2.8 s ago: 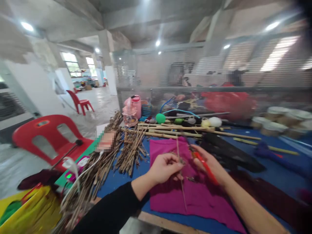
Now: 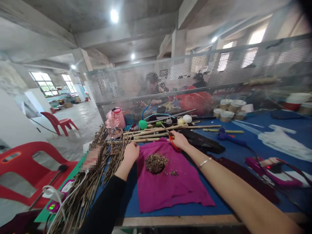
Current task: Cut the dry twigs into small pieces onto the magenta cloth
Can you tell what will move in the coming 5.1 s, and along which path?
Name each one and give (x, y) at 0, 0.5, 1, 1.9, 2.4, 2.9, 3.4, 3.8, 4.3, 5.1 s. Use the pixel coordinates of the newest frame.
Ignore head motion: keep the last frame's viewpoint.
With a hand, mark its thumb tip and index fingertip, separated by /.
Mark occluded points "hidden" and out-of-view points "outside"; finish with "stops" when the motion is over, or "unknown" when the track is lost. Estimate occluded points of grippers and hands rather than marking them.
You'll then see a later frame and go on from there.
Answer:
red-handled scissors: (171, 138) (168, 131) (179, 142) (171, 161) stops
thin dry twig: (133, 146) (133, 141) (155, 151) (165, 172) (152, 166) (167, 178) stops
magenta cloth: (168, 179) (167, 170) (163, 165) stops
left hand: (139, 147)/(138, 148) (138, 143)/(137, 142) (158, 142)/(161, 144) (165, 157)/(166, 161) (154, 150)/(158, 154) (164, 157)/(163, 156) (165, 161)/(164, 158) stops
right hand: (168, 141)/(168, 135) (168, 135)/(166, 129) (172, 139)/(171, 139) (164, 162)/(164, 154) (165, 161)/(165, 154) (165, 162)/(164, 153) (165, 164)/(163, 152) (164, 165)/(163, 153) (164, 163)/(164, 158) (164, 167)/(164, 157)

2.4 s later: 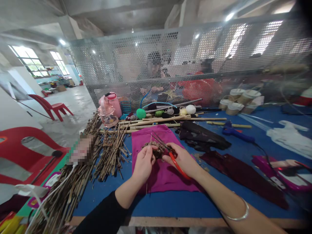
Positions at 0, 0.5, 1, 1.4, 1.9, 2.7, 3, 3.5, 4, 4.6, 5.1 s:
thin dry twig: (149, 162) (166, 177) (168, 177) (168, 177) (168, 178) (167, 176) (166, 177) (166, 177) (166, 176) (164, 172) (163, 173)
left hand: (153, 145)/(157, 149) (164, 154)/(162, 152) (165, 158)/(164, 154) (165, 158)/(163, 155) (164, 156)/(163, 153) (165, 156)/(166, 153) (163, 155)/(164, 153) (163, 155)/(164, 154) (163, 154)/(163, 153) stops
right hand: (164, 157)/(165, 148) (164, 158)/(164, 148) (163, 161)/(163, 147) (163, 162)/(163, 148) (163, 160)/(163, 154) (163, 165)/(163, 152) (163, 164)/(163, 151) (161, 163)/(163, 153) stops

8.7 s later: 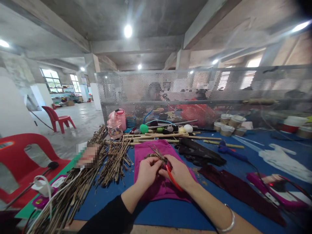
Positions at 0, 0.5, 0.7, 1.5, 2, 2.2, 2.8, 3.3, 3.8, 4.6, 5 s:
thin dry twig: (163, 177) (163, 176) (162, 175) (161, 174) (161, 174) (161, 173) (160, 172) (161, 172) (160, 169) stops

